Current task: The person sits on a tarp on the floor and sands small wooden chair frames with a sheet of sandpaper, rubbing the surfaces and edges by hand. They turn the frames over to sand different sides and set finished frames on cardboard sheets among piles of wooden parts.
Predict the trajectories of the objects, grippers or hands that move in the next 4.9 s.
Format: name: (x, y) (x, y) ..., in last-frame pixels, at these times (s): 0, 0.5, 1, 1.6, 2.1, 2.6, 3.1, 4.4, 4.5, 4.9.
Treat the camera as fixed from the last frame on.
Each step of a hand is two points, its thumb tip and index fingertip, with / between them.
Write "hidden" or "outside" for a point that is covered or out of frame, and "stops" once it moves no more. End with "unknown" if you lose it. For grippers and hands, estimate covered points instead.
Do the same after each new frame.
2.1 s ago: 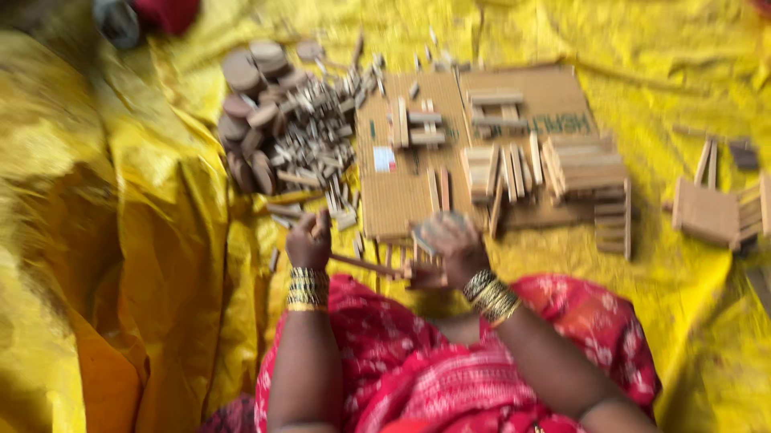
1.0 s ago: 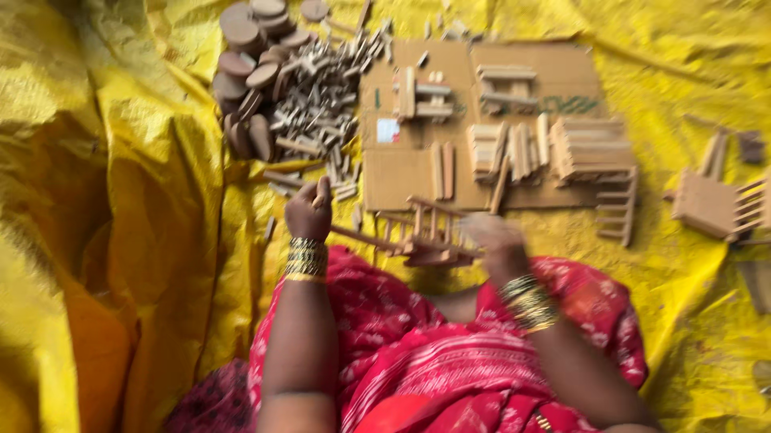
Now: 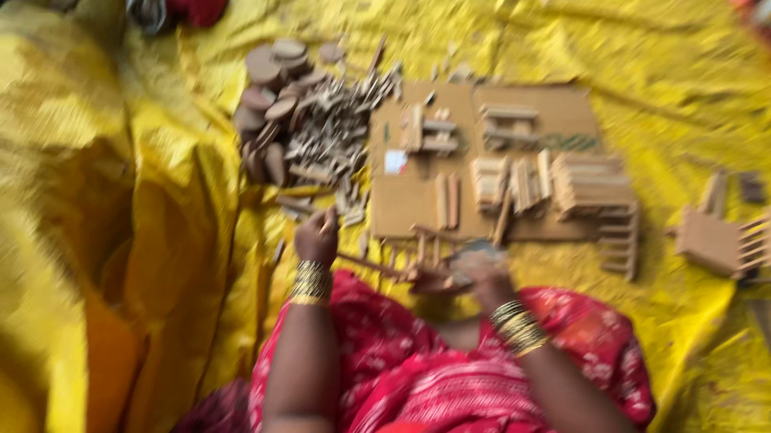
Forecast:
wooden chair-like frame with long shafts: (424, 267) (412, 272) (418, 272) (428, 272) (442, 276) (453, 274) (418, 243) (410, 263) (410, 265) (391, 262)
dark sandpaper sheet: (473, 257) (447, 258) (457, 251) (490, 266) (496, 267) (497, 263) (497, 260) (472, 257) (463, 251) (419, 271)
left hand: (334, 202)/(336, 218) (328, 210)/(330, 225) (326, 213)/(329, 228) (336, 223)/(330, 227) (362, 260)/(366, 249) (382, 258)/(385, 264) (322, 221)/(335, 220) (273, 229)/(282, 223) (273, 229)/(283, 223) (261, 232)/(269, 230)
right hand: (472, 271)/(455, 258) (461, 282)/(432, 266) (474, 273)/(448, 256) (489, 283)/(475, 254) (491, 279)/(480, 253) (498, 271)/(490, 250) (498, 268)/(493, 247) (477, 266)/(473, 245) (467, 267)/(456, 247) (429, 301)/(408, 278)

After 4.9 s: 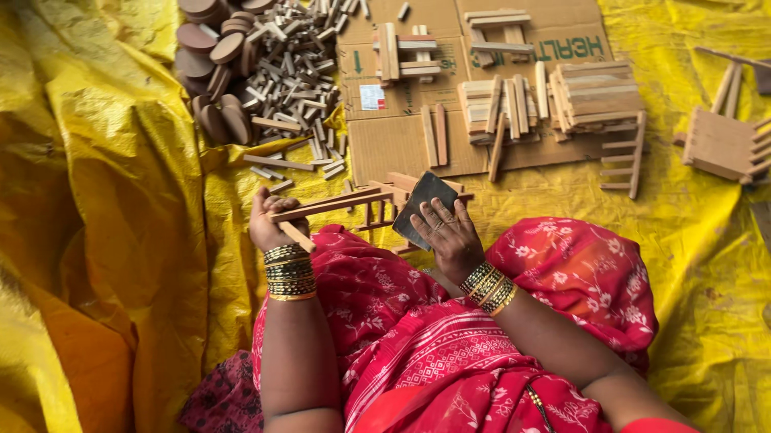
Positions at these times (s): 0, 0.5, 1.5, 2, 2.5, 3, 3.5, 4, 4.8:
wooden chair-like frame with long shafts: (395, 202) (400, 205) (401, 206) (404, 201) (402, 197) (405, 196) (406, 197) (410, 207) (383, 242)
dark sandpaper sheet: (425, 208) (443, 208) (469, 206) (481, 191) (489, 153) (493, 157) (458, 199) (466, 210) (406, 256)
long wooden stick: (496, 147) (496, 147) (496, 147) (492, 140) (498, 99) (502, 96) (492, 119) stops
left hand: (251, 188)/(259, 184) (244, 195)/(250, 196) (243, 196)/(248, 200) (248, 184)/(256, 186) (254, 174)/(263, 170) (255, 174)/(265, 172) (261, 183)/(265, 186) (264, 186)/(271, 183) (238, 218)/(246, 226)
right hand: (439, 237)/(415, 216) (457, 230)/(432, 209) (479, 213)/(464, 194) (477, 161)/(493, 173) (493, 117)/(501, 125) (495, 118)/(491, 121) (457, 206)/(448, 192) (467, 205)/(463, 194) (400, 287)/(390, 258)

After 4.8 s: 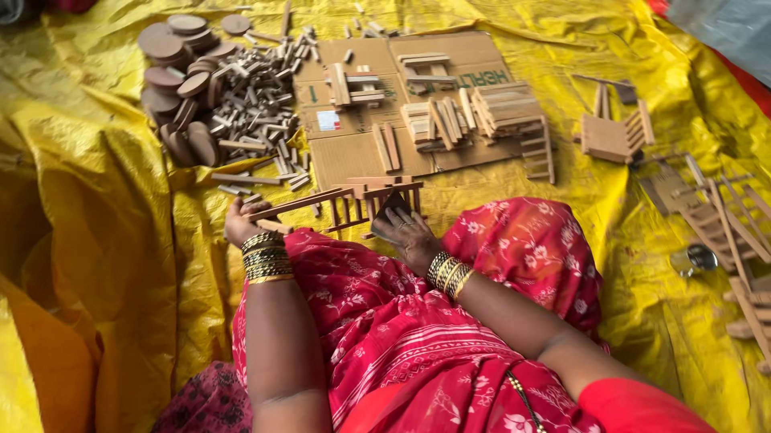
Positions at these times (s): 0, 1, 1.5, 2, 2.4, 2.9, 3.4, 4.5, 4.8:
wooden chair-like frame with long shafts: (367, 202) (354, 200) (354, 199) (353, 197) (357, 188) (374, 163) (376, 153) (374, 159) (377, 160)
dark sandpaper sheet: (390, 214) (536, 192) (534, 191) (524, 162) (489, 190) (492, 169) (431, 153) (429, 146) (416, 168)
comb-like wooden railing piece: (538, 152) (520, 153) (522, 149) (583, 114) stops
left hand: (227, 185)/(236, 192) (217, 166)/(223, 178) unknown
right hand: (388, 247)/(375, 218) (543, 153)/(544, 167) (538, 153)/(539, 162) (541, 121)/(536, 123) (479, 164)/(484, 173) (494, 156)/(490, 152) (439, 160)/(434, 150) (439, 166)/(430, 150) (426, 179)/(415, 169)

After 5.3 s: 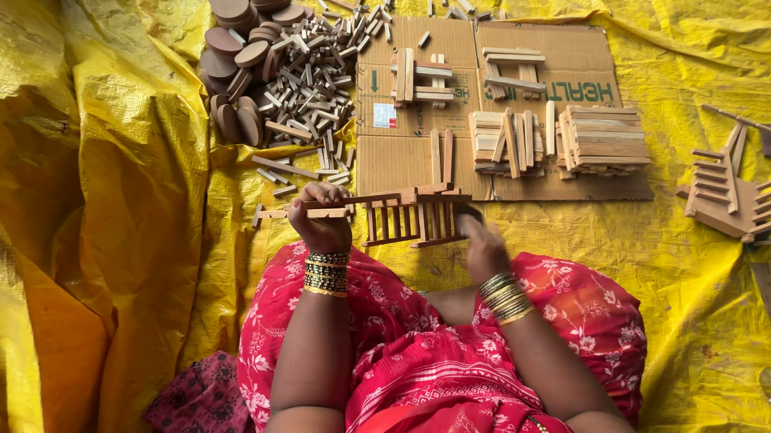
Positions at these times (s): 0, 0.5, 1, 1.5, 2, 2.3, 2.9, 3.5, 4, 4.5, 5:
wooden chair-like frame with long shafts: (407, 215) (407, 217) (405, 215) (399, 212) (405, 203) (402, 209) (407, 216) (411, 213) (404, 198) (406, 189) (419, 211)
dark sandpaper sheet: (467, 218) (478, 221) (462, 212) (458, 216) (484, 228) (483, 214) (461, 243) (459, 222) (497, 210) (496, 219) (467, 227)
left hand: (295, 200)/(322, 202) (293, 200)/(321, 202) (295, 201)/(322, 203) (287, 203)/(321, 193) (376, 192)/(380, 189) (344, 182)/(356, 183) (359, 185)/(364, 197) (356, 182)/(362, 190) (340, 179)/(352, 181) (335, 181)/(355, 195) (358, 194)/(367, 206)
right hand: (474, 236)/(465, 218) (480, 229)/(470, 212) (472, 231)/(456, 209) (469, 234)/(452, 212) (487, 231)/(483, 217) (489, 226)/(488, 208) (473, 262)/(467, 237) (472, 245)/(459, 219) (498, 236)/(495, 207) (497, 234)/(493, 207) (473, 251)/(462, 225)

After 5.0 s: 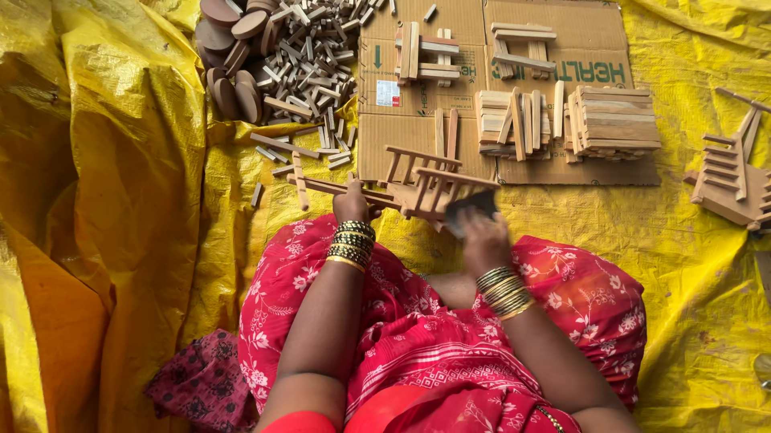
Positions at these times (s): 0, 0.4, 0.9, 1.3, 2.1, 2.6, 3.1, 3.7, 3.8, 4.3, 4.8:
wooden chair-like frame with long shafts: (422, 192) (411, 193) (418, 192) (418, 192) (414, 187) (412, 198) (412, 189) (407, 186) (404, 186) (408, 188) (402, 199)
dark sandpaper sheet: (470, 209) (442, 202) (485, 189) (496, 209) (514, 191) (498, 186) (442, 155) (428, 144) (433, 150) (444, 148) (477, 169)
left hand: (359, 174)/(368, 186) (358, 176)/(369, 187) (359, 175)/(373, 185) (358, 174)/(371, 184) (360, 152)/(373, 169) (366, 150)/(375, 161) (379, 139)/(384, 148) (376, 134)/(380, 146) (374, 133)/(380, 146) (377, 140)/(380, 150) (366, 156)/(372, 166)
right hand: (476, 233)/(464, 207) (457, 224)/(438, 200) (490, 217)/(480, 190) (496, 223)/(494, 196) (520, 198)/(518, 182) (501, 179)/(500, 169) (451, 169)/(439, 140) (441, 157)/(432, 127) (440, 162)/(430, 130) (457, 162)/(450, 129) (475, 181)/(471, 164)

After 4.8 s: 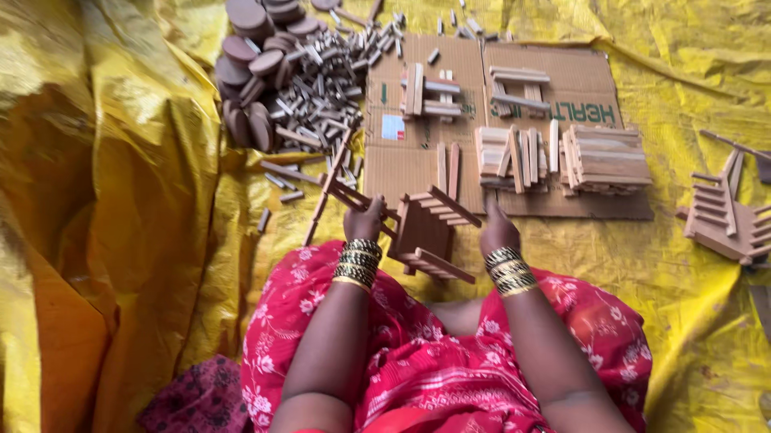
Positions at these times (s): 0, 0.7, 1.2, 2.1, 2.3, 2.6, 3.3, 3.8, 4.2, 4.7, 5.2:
dark sandpaper sheet: (492, 203) (436, 202) (468, 202) (437, 192) (480, 226) (441, 203) (473, 227) (432, 222) (452, 260) (449, 261) (441, 258)
left hand: (382, 188)/(387, 198) (376, 194)/(377, 200) (380, 183)/(384, 191) (381, 181)/(384, 192) (376, 189)/(380, 198) (372, 193)/(374, 197) (370, 195)/(371, 198) (385, 199)/(384, 197) (390, 201)/(390, 196) (392, 201)/(392, 195) (385, 202)/(385, 196)
right hand: (490, 215)/(485, 198) (455, 220)/(444, 186) (469, 209)/(464, 184) (448, 197)/(442, 178) (478, 221)/(476, 219) (449, 211)/(441, 177) (480, 238)/(477, 225) (454, 231)/(425, 215) (462, 258)/(442, 257) (453, 266)/(440, 266) (449, 267)/(432, 266)

